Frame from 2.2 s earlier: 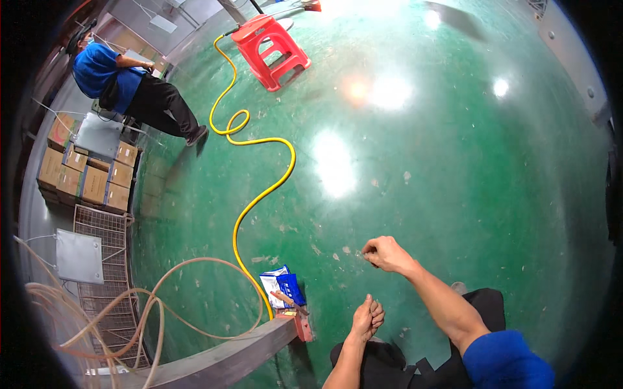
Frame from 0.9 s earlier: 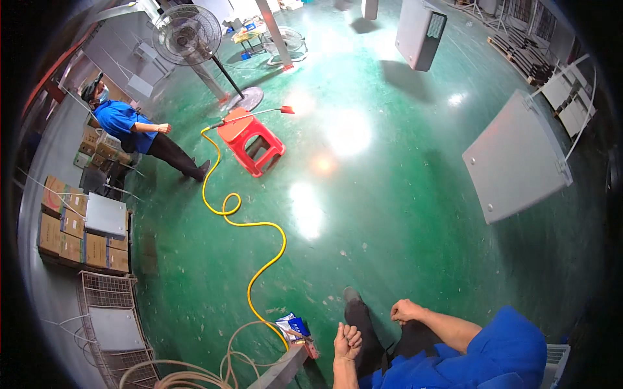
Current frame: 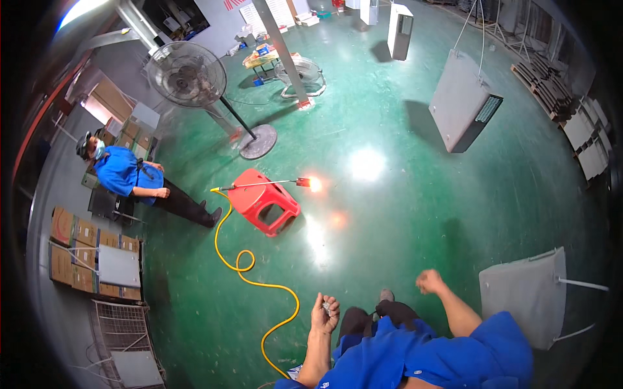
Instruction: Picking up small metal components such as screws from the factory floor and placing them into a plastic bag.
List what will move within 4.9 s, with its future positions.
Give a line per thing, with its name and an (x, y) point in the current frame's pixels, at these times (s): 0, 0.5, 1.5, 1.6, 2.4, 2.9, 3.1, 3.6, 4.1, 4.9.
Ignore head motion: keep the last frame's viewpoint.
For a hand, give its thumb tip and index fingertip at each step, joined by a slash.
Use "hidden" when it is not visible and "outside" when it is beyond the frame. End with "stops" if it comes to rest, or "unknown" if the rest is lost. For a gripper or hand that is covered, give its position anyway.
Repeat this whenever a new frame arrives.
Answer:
handful of small silver screws: (327, 308) (332, 177) (328, 48) (327, 45) (301, 31) (288, 34) (281, 35) (259, 43) hidden hidden
left hand: (317, 294)/(324, 299) (325, 168)/(330, 169) (324, 47)/(326, 45) (323, 44)/(325, 42) (297, 30)/(300, 29) (284, 35)/(286, 33) (277, 35)/(278, 34) (255, 43)/(257, 43) (281, 45)/(283, 43) (334, 43)/(338, 46)
right hand: (420, 283)/(419, 283) (402, 197)/(403, 199) (374, 66)/(375, 68) (375, 66)/(375, 67) (344, 32)/(344, 32) (340, 35)/(341, 37) (334, 36)/(335, 37) (325, 31)/(325, 32) (317, 32)/(317, 33) (304, 38)/(304, 39)

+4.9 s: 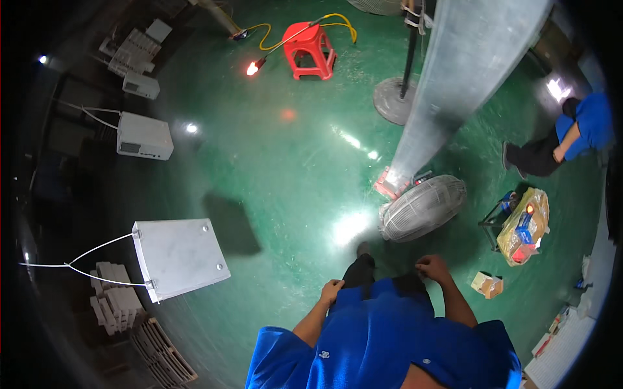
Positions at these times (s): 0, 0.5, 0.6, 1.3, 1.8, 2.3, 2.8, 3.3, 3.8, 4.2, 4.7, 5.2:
left hand: (344, 280)/(340, 281) (321, 277)/(321, 278) (314, 267)/(315, 268) (258, 195)/(256, 200) (211, 138)/(213, 143) (199, 120)/(199, 125) (189, 85)/(189, 86) (184, 64)/(185, 65) (191, 44)/(193, 43) (204, 35)/(207, 34) (231, 39)/(238, 32) (242, 34)/(245, 33)
right hand: (419, 265)/(419, 264) (380, 220)/(380, 220) (378, 216)/(378, 215) (306, 130)/(309, 130) (289, 136)/(289, 136) (232, 72)/(233, 73) (226, 80)/(231, 80) (221, 57)/(223, 57) (209, 44)/(208, 46) (216, 43)/(216, 44) (237, 41)/(237, 41) (242, 44)/(243, 45)

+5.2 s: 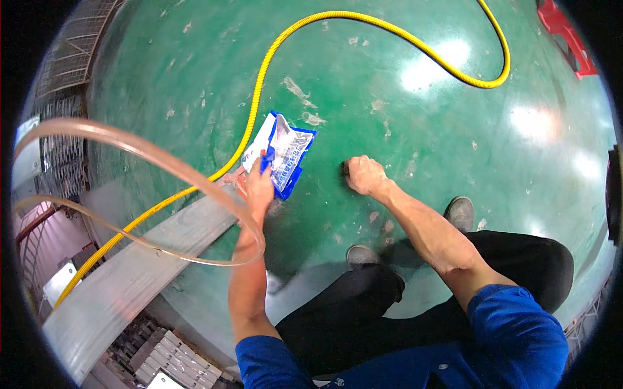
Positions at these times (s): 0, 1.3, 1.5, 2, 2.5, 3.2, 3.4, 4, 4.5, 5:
blue and white plastic bag: (280, 154) (272, 160) (276, 156) (278, 157) (274, 159) stops
left hand: (265, 171)/(261, 158) (252, 181)/(255, 176) (252, 183)/(254, 174) (249, 186)/(247, 178) (244, 187)/(246, 181) (249, 183)/(251, 177) (249, 184)/(252, 178) (249, 182)/(252, 176) (243, 186)/(245, 180) (248, 183)/(251, 179)
right hand: (352, 174)/(351, 172) (313, 181)/(295, 168) (312, 182)/(296, 169) (304, 194)/(288, 183) (301, 199)/(288, 182) (307, 200)/(289, 183) (308, 200)/(288, 183) (311, 193)/(294, 174) (302, 197)/(289, 179) (302, 202)/(284, 185)

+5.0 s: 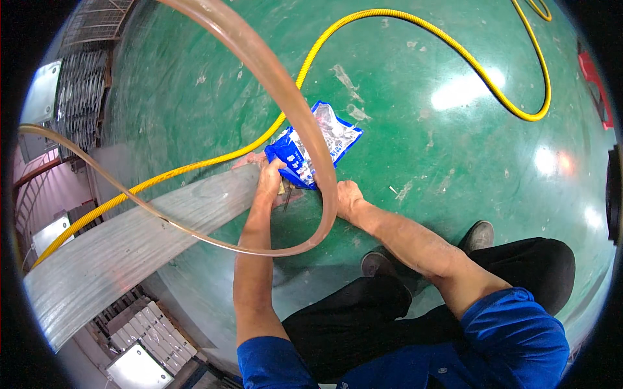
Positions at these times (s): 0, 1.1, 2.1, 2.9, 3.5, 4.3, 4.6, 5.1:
left hand: (281, 163)/(284, 160) (278, 168)/(280, 161) (276, 154)/(279, 147) (283, 167)/(286, 157) (289, 164)/(292, 156) (288, 162)/(290, 156) (289, 159)/(290, 153) (291, 159)/(293, 152)
right hand: (333, 195)/(318, 174) (339, 190)/(330, 166) (336, 188)/(328, 167) (340, 185)/(328, 167) (345, 185)/(330, 167) (345, 185)/(329, 165) (347, 187)/(330, 166) (345, 179)/(333, 153)

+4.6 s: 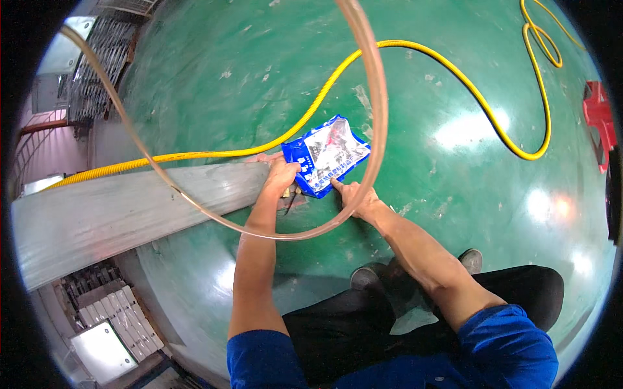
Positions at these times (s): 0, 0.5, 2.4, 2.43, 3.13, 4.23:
right hand: (349, 201)/(335, 179) (348, 193)/(340, 167) (339, 193)/(326, 173) (340, 193)/(328, 173) (345, 192)/(341, 180) (360, 185)/(353, 162)

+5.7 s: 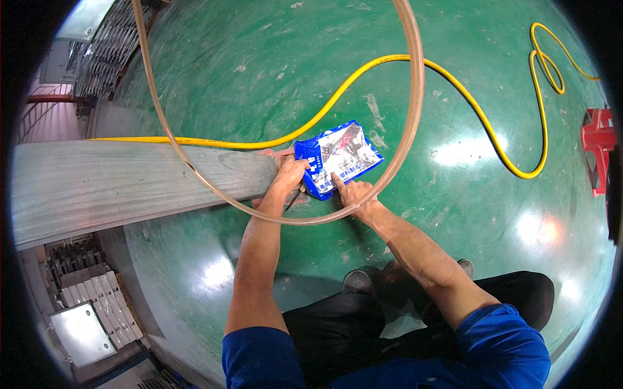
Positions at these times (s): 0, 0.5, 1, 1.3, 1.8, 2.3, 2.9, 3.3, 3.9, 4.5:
blue and white plastic bag: (337, 159) (339, 158) (338, 158) (339, 158) (337, 158) (338, 158) (339, 158) (337, 159) (342, 159) (351, 151)
left hand: (309, 165)/(311, 162) (310, 165)/(309, 162) (307, 166)/(308, 163) (309, 166)/(310, 162) (307, 166)/(307, 163) (309, 166)/(309, 162) (310, 165)/(310, 163) (309, 165)/(310, 162) (319, 167)/(318, 164) (347, 190)/(346, 154)
right hand: (346, 193)/(345, 190) (346, 192)/(343, 186) (342, 194)/(329, 171) (343, 193)/(331, 172) (343, 194)/(336, 171) (347, 195)/(338, 171) (345, 193)/(338, 171) (349, 193)/(347, 186) (352, 199)/(346, 171) (347, 201)/(349, 179)

